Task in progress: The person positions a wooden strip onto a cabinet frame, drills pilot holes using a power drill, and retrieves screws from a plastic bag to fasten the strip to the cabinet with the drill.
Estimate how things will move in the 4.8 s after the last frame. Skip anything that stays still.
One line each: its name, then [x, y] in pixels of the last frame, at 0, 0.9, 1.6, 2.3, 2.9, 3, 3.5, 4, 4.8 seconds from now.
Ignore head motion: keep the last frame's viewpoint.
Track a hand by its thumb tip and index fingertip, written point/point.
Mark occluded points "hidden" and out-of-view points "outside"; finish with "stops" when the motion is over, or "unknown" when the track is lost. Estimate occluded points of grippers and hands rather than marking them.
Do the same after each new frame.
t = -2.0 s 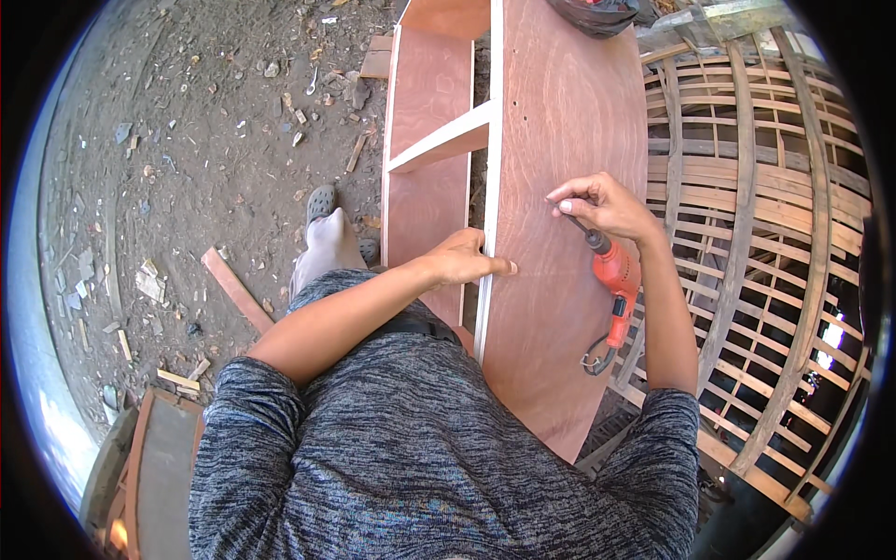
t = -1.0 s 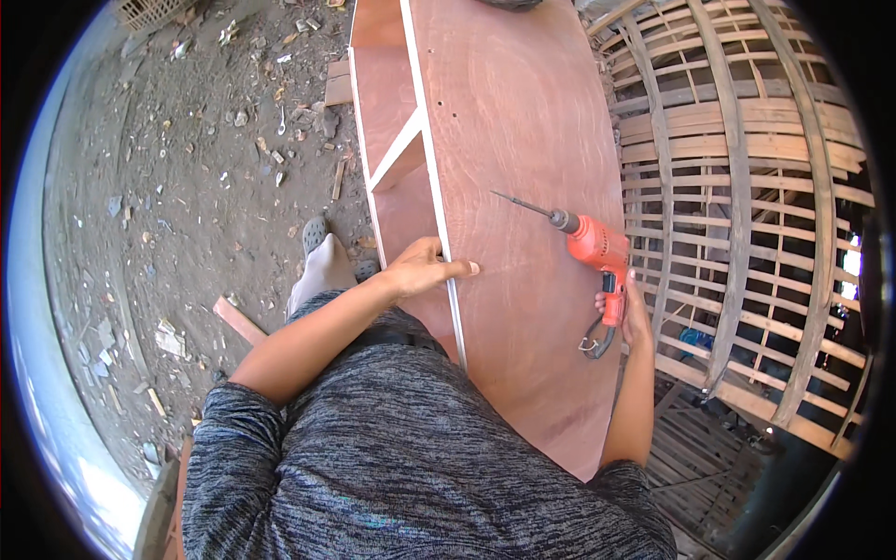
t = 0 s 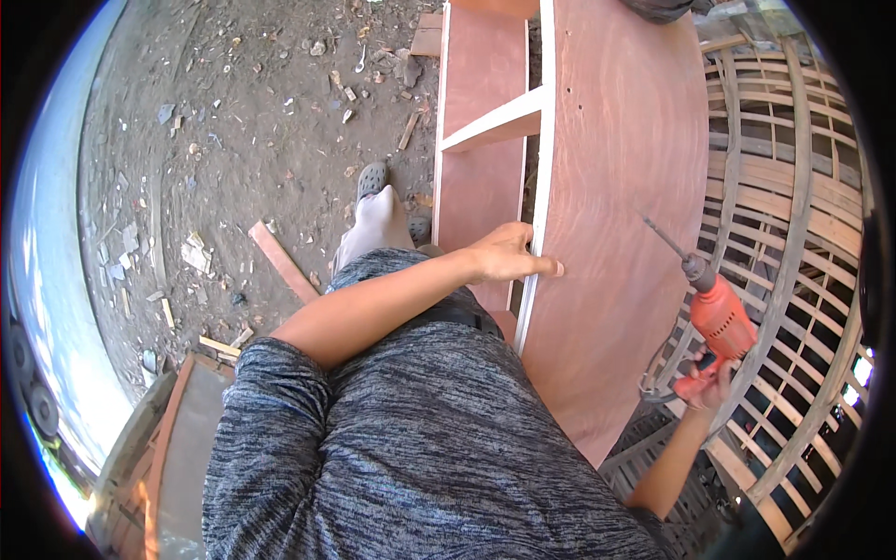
orange power drill: [720, 316] [713, 380] [727, 350] [720, 355] [721, 350] [722, 348] [705, 343] [708, 336] [718, 328]
pale wooden strip: [528, 291] [527, 287] [527, 291] [525, 291] [526, 291] [525, 290] [527, 289] [535, 243] [540, 239]
small dark screw: [645, 220] [580, 246] [579, 228] [569, 235] stops
right hand: [731, 361]/[717, 337] [724, 457]/[752, 420] [745, 419]/[764, 384] [731, 437]/[763, 394] [748, 435]/[762, 368] [749, 432]/[765, 366] [743, 411]/[766, 331] [749, 391]/[768, 318] [741, 388]/[776, 322]

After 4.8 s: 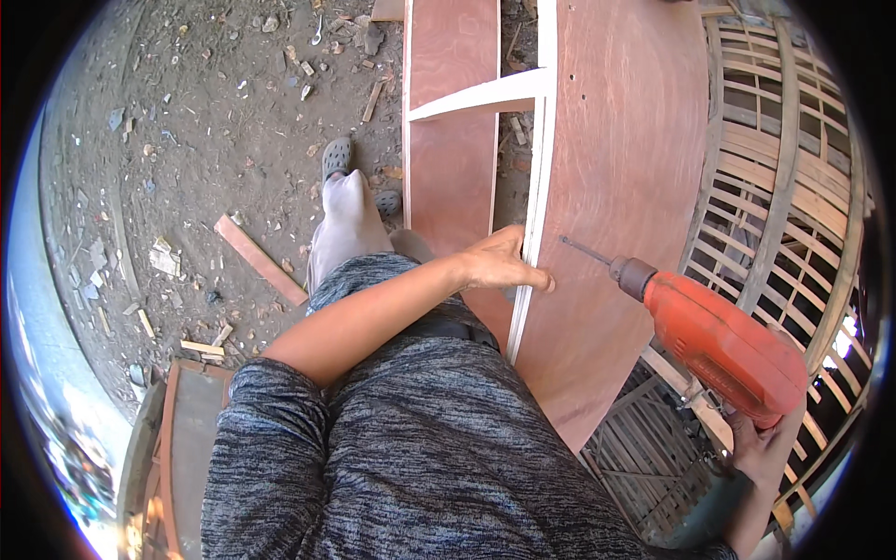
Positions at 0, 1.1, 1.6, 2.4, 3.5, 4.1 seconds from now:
orange power drill: [717, 340] [745, 346] [745, 342] [738, 348] [737, 349] [731, 355]
small dark screw: [563, 238] [589, 242] [587, 239] [583, 242] stops
left hand: [553, 286]/[550, 258] [567, 276]/[549, 289] [566, 275]/[547, 288] [559, 236]/[576, 240] [546, 191]/[579, 203] [541, 124]/[589, 144]
right hand: [735, 411]/[774, 351] [754, 421]/[791, 378] [757, 411]/[800, 372] [751, 412]/[797, 372] [746, 419]/[790, 377] [740, 419]/[787, 373]

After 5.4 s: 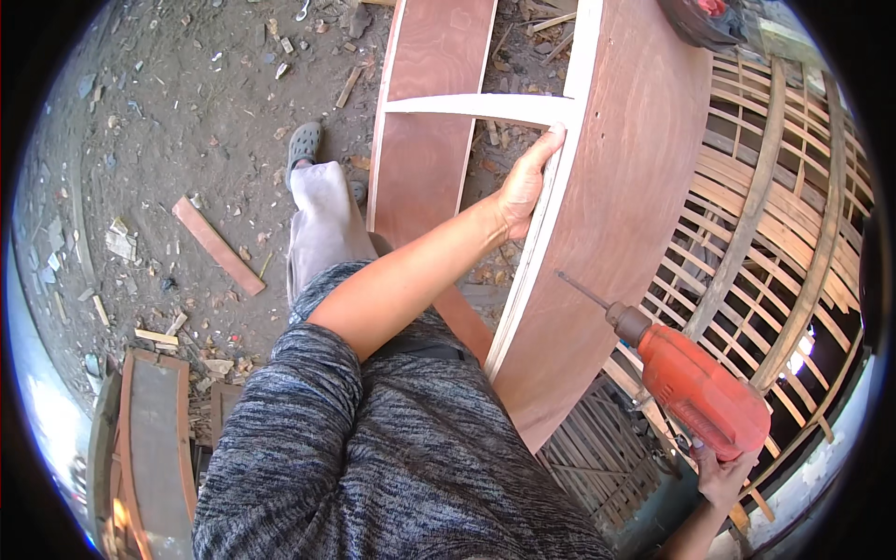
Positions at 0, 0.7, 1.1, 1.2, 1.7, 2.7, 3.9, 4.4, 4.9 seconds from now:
orange power drill: [696, 384] [695, 386] [695, 383] [694, 383] [692, 388] [683, 394] [670, 393] [664, 401] [670, 390]
left hand: [560, 121]/[596, 142] [470, 47]/[485, 57] [476, 12]/[476, 5] [472, 64]/[474, 65] [573, 179]/[583, 188] [566, 240]/[572, 234] [567, 238]/[571, 234] [566, 237]/[570, 234] [578, 219]/[583, 205]
right hand: [698, 444]/[734, 404] [695, 442]/[743, 400] [697, 442]/[732, 403] [699, 442]/[732, 402] [694, 449]/[725, 408] [695, 451]/[714, 405] [692, 456]/[719, 377] [701, 429]/[717, 378] [681, 466]/[721, 387]

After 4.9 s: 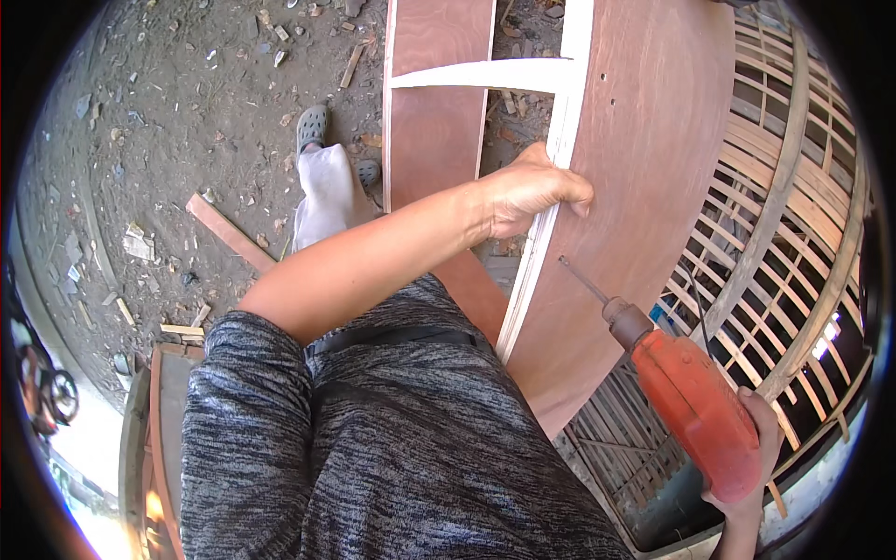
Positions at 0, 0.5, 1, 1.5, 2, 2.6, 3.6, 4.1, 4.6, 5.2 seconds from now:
orange power drill: [690, 399] [691, 404] [696, 402] [714, 400] [730, 397] [724, 400] [711, 399] [713, 396] stops
pale wooden strip: [535, 235] [537, 236] [535, 236] [561, 239] [567, 246] [561, 244] [549, 236] stops
small dark screw: [561, 259] [563, 260] [565, 262] [591, 266] [608, 264] [603, 263] [578, 264] [578, 265] [582, 264] [586, 263]
left hand: [594, 203]/[601, 185] [587, 204]/[591, 195] [588, 211]/[596, 188] [552, 249]/[581, 254] [562, 244]/[598, 254] [548, 236]/[596, 253] [553, 194]/[588, 218] [556, 193]/[588, 219] [538, 247]/[556, 242] [561, 279]/[573, 232]
right hand: [690, 486]/[745, 400] [719, 431]/[743, 381] [720, 440]/[744, 388] [733, 423]/[755, 387] [732, 445]/[773, 383] [724, 451]/[767, 389] [722, 428]/[752, 378] [737, 413]/[753, 379] [738, 414]/[757, 375] [733, 424]/[755, 371]

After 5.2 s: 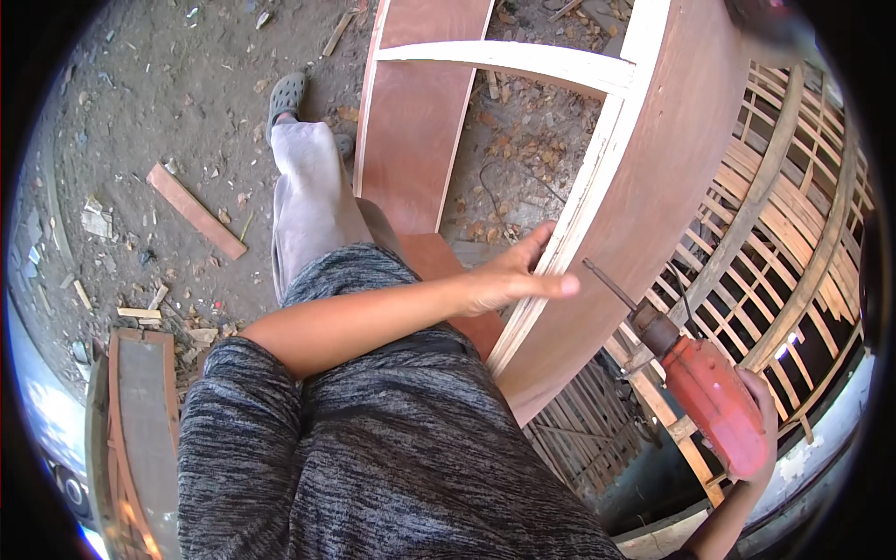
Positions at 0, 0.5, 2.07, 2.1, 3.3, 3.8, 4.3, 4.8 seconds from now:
orange power drill: [711, 396] [710, 390] [721, 415] stops
left hand: [578, 281]/[579, 229] [571, 297]/[587, 259] [565, 296]/[576, 281] [564, 295]/[575, 279] [577, 273]/[581, 260] [560, 227]/[588, 229] [559, 221]/[589, 229] [565, 220]/[589, 228]
right hand: [725, 422]/[744, 375] [717, 437]/[740, 366] [718, 452]/[751, 412] [716, 455]/[750, 413] [721, 453]/[750, 417] [717, 449]/[751, 410] [718, 447]/[751, 407] [730, 442]/[752, 407]

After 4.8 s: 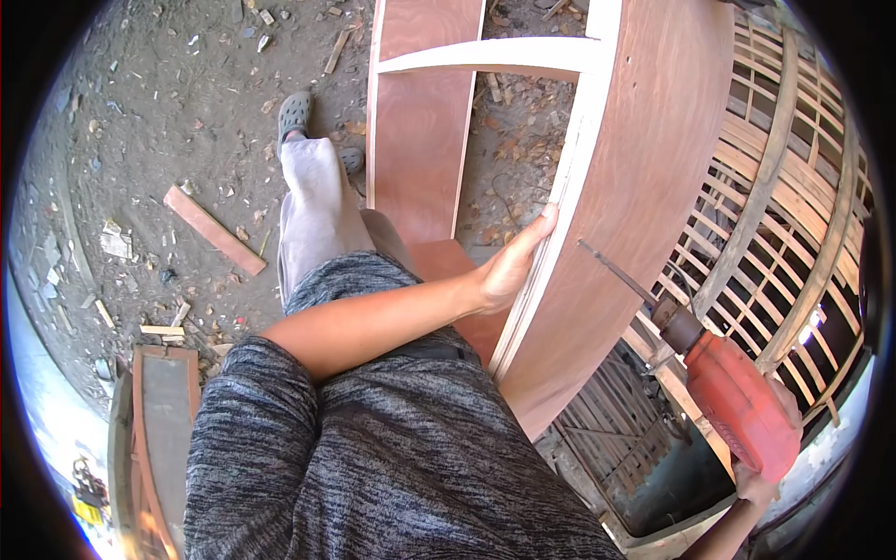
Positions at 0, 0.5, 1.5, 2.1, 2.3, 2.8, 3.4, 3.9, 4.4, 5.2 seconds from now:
left hand: [553, 203]/[584, 212] [552, 203]/[592, 211] [540, 195]/[588, 204] [594, 279]/[592, 242] [576, 280]/[591, 251] [574, 281]/[588, 244] [557, 215]/[590, 222] [556, 214]/[590, 218] [560, 212]/[586, 211] [556, 212]/[590, 219]

